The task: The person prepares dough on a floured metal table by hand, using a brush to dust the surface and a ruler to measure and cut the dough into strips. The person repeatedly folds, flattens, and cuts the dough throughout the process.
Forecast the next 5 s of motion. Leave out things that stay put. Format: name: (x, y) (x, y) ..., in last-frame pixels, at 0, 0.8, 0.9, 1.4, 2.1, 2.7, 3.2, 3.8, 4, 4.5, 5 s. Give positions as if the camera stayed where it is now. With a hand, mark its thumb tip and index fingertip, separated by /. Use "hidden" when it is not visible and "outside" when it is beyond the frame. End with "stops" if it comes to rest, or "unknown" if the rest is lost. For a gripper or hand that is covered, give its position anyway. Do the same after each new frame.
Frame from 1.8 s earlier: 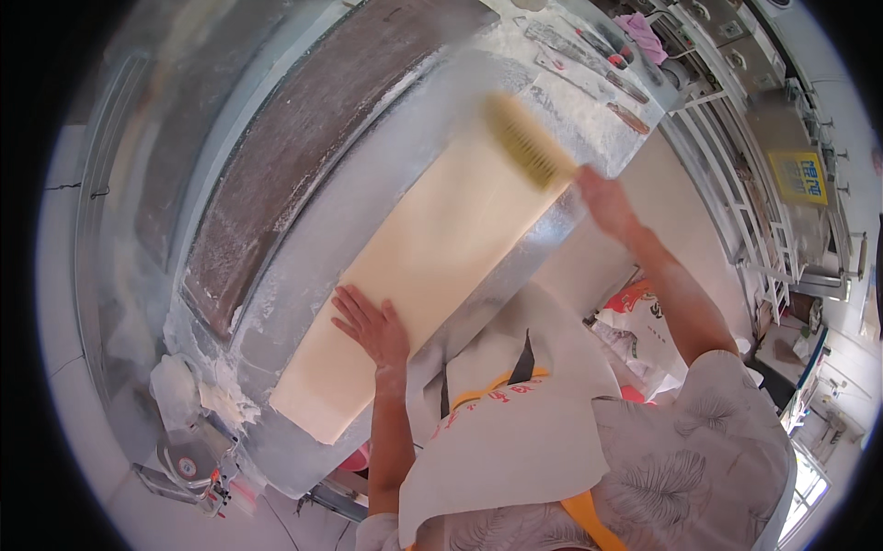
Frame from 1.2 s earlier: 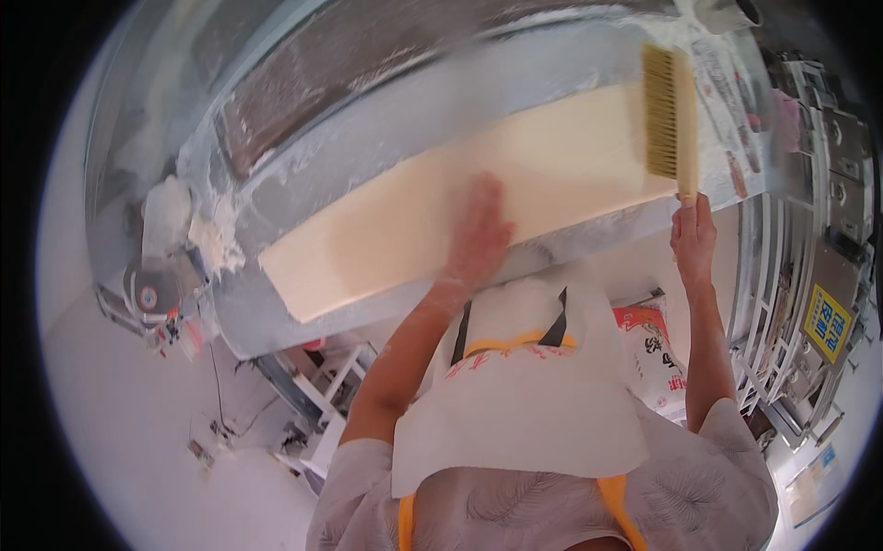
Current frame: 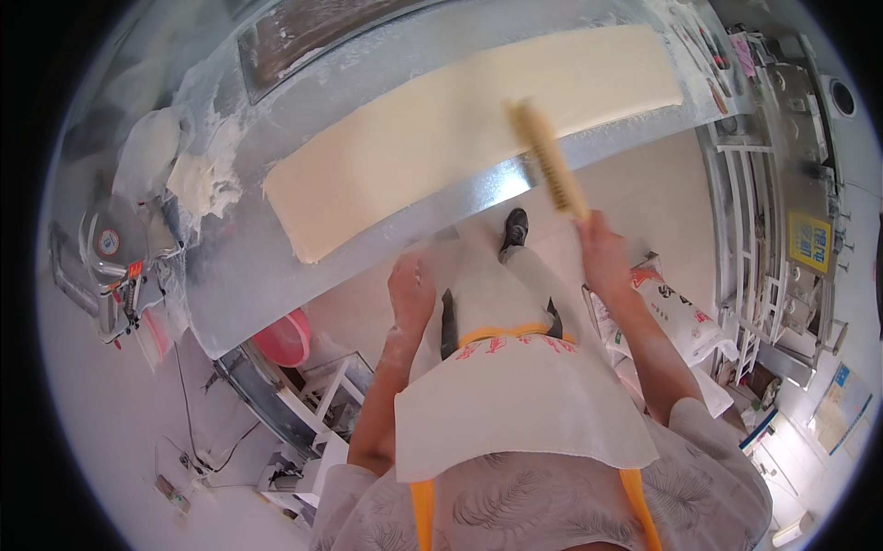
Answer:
wooden brush with yellow bristles: (548, 158) (679, 147) (652, 154) (406, 239) (234, 232) (282, 166) (248, 146) (560, 18) (654, 7) outside (706, 15)
left hand: (425, 258)/(427, 251) (449, 284)/(454, 279) (453, 286)/(457, 280) (433, 318)/(430, 314) (398, 320)/(404, 315) (388, 306)/(395, 302) (381, 290)/(388, 287) (394, 275)/(399, 274) (422, 283)/(424, 285) (483, 237)/(485, 238) (508, 203)/(510, 205)
right hand: (567, 227)/(576, 226) (700, 197)/(700, 201) (695, 194)/(695, 198) (479, 236)/(480, 227) (289, 222)/(299, 206) (337, 148)/(345, 135) (302, 136)/(310, 125) (627, 35)/(623, 21) (689, 42)/(686, 33) (667, 41)/(664, 32) (714, 62)/(717, 65)

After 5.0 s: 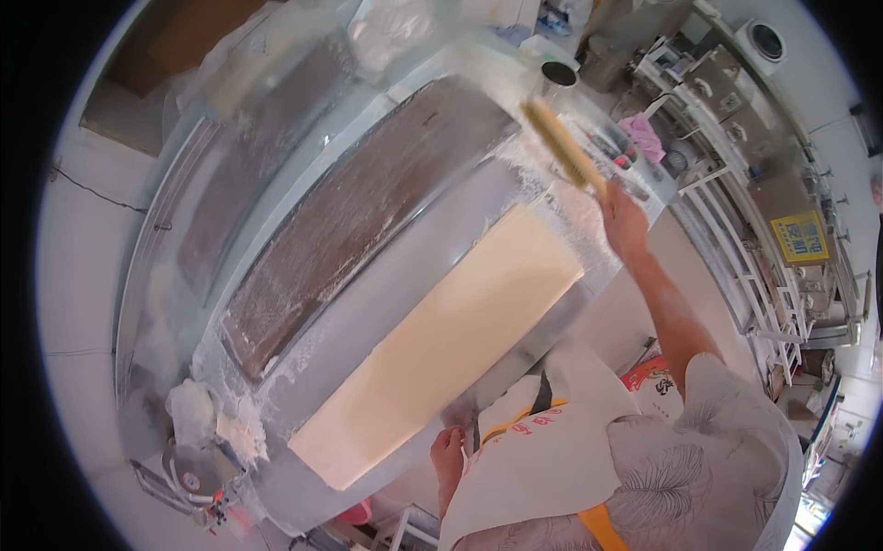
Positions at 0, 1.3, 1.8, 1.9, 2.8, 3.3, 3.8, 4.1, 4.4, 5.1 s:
wooden brush with yellow bristles: (561, 145) (472, 90) stops
cleaver with wooden handle: (583, 188) (583, 188) (583, 188) (583, 188) (575, 185) (563, 164) (554, 164) (526, 181) (523, 184) (525, 189)
long wide metal ruler: hidden hidden hidden hidden hidden hidden hidden (147, 247) (147, 247) (136, 278)
left hand: (454, 432)/(459, 428) (513, 362)/(515, 359) (517, 368)/(519, 365) (517, 369)/(519, 365) (524, 365)/(527, 363) (528, 372)/(530, 369) (526, 381)/(528, 377) (523, 378)/(524, 373) (516, 396)/(512, 392) (480, 407)/(482, 401)
right hand: (597, 196)/(604, 189) (605, 189)/(609, 179) (613, 190)/(615, 187) (613, 184)/(615, 190) (614, 222)/(617, 213) (603, 204)/(611, 210) (590, 208)/(598, 202) (562, 213)/(572, 206) (555, 212)/(558, 198) (173, 168)/(170, 157)

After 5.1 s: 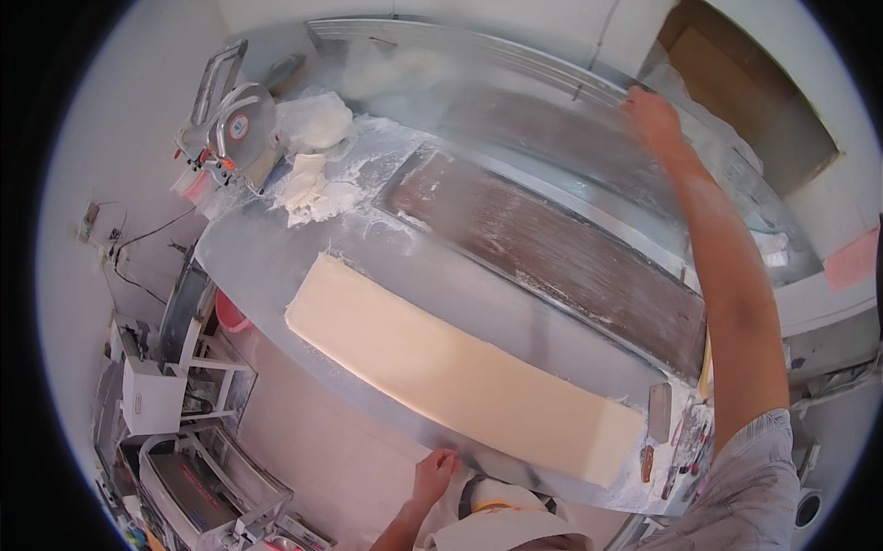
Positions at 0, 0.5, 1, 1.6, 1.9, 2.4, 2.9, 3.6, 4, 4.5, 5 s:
long wide metal ruler: (490, 48) (536, 156) (464, 400) (478, 411) (490, 408) (510, 412) (512, 414) (470, 392) (475, 394) (481, 398) (491, 406)
left hand: (452, 455)/(456, 453) (463, 442)/(468, 442) (445, 420)/(458, 418) (446, 411)/(455, 417) (447, 409)/(444, 417) (456, 415)/(452, 420) (462, 414)/(450, 416) (458, 375)/(400, 387) stops
right hand: (633, 101)/(638, 94) (667, 257)/(680, 260) (577, 440)/(591, 444) (576, 446)/(581, 428) (588, 459)/(588, 438) (594, 471)/(594, 447) (602, 473)/(599, 447) stops

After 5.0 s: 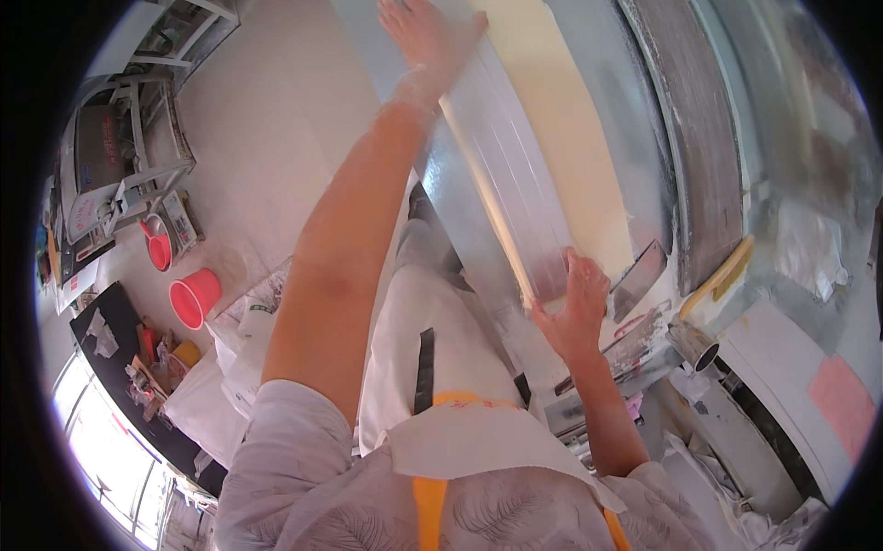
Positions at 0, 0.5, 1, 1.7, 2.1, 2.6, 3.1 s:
long wide metal ruler: (480, 94) (488, 111) (489, 111) (487, 83) (489, 106) (493, 106) (472, 122)
left hand: (475, 17)/outside (482, 14)/outside (483, 16)/outside (491, 26)/outside (487, 21)/outside (486, 19)/outside (467, 6)/outside
right hand: (543, 299)/(574, 250) (546, 304)/(576, 253) (546, 304)/(578, 251) (545, 305)/(578, 256) (546, 306)/(577, 253) (545, 306)/(577, 254) (574, 330)/(589, 334)

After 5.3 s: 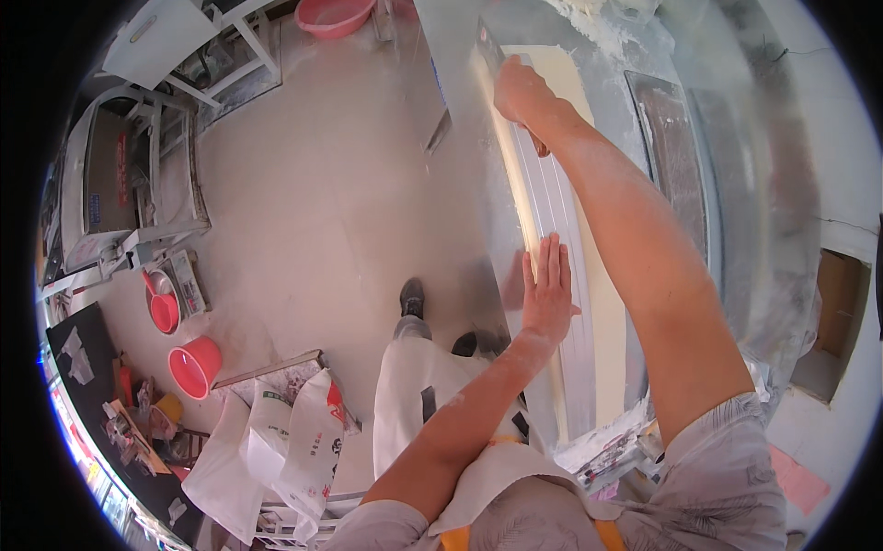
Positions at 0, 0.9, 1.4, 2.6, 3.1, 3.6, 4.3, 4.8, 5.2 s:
cleaver with wooden handle: (491, 52) (530, 160) (532, 178) (555, 282) (560, 322) (568, 365) (570, 385) (570, 383) (569, 396)
long wide metal ruler: (552, 214) (562, 241) (567, 306) (573, 395) (582, 385) (591, 390) (591, 390) (570, 314) (567, 314)
left hand: (580, 312)/(561, 250) (578, 307)/(563, 252) (575, 318)/(562, 277) (580, 383)/(570, 353) (573, 382)/(557, 367) (562, 379)/(543, 375) (543, 389)/(531, 379) (567, 311)/(562, 261) (560, 309)/(554, 250)
right hand: (508, 96)/(517, 77) (550, 217)/(559, 202) (546, 233)/(558, 211) (570, 328)/(577, 313) (571, 360)/(579, 345) (579, 396)/(584, 383) (577, 406)/(581, 397) (574, 404)/(580, 396) (574, 417)/(580, 411)

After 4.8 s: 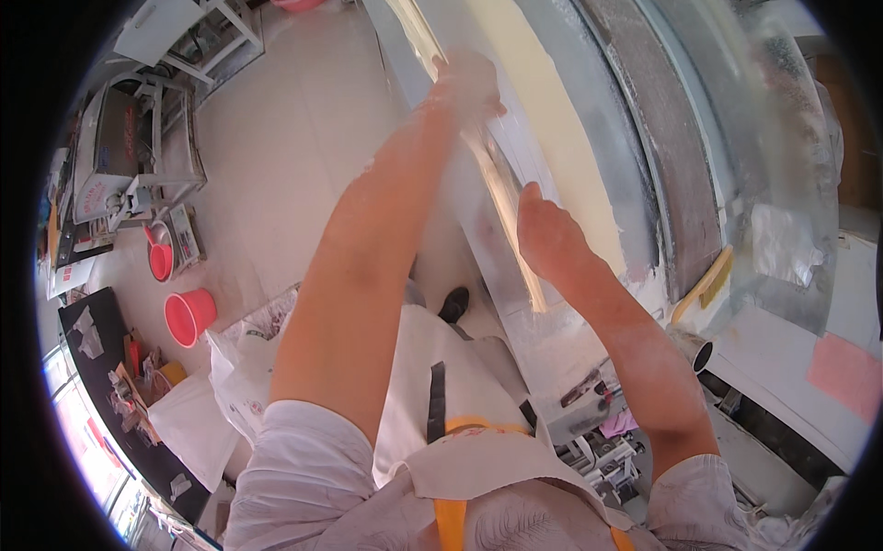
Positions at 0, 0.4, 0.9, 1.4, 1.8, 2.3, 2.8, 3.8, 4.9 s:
cleaver with wooden handle: (504, 174) (507, 192) (535, 257) (541, 290) (538, 287) (553, 321) (616, 326) (620, 315) (620, 315)
long wide metal ruler: (490, 103) (504, 126) (506, 147) (503, 157) (495, 143) (474, 136) stops
long narrow dough strip: (473, 141) (473, 141) (473, 141) (473, 141) (473, 141) (473, 141) (469, 159) (418, 45) outside
left hand: (496, 115)/(476, 65) (489, 115)/(464, 56) (487, 114)/(463, 60) (483, 110)/(456, 57) (484, 108)/(459, 51) (465, 229)/(461, 233) (488, 269)/(467, 264) (397, 84)/(395, 76) (382, 10)/(383, 23)
right hand: (531, 227)/(534, 210) (536, 249)/(541, 236) (556, 305)/(561, 297) (560, 345)/(566, 330) (554, 335)/(561, 327) (559, 364)/(569, 356) (579, 357)/(599, 355) (461, 140)/(473, 159) (373, 30)/(390, 34)

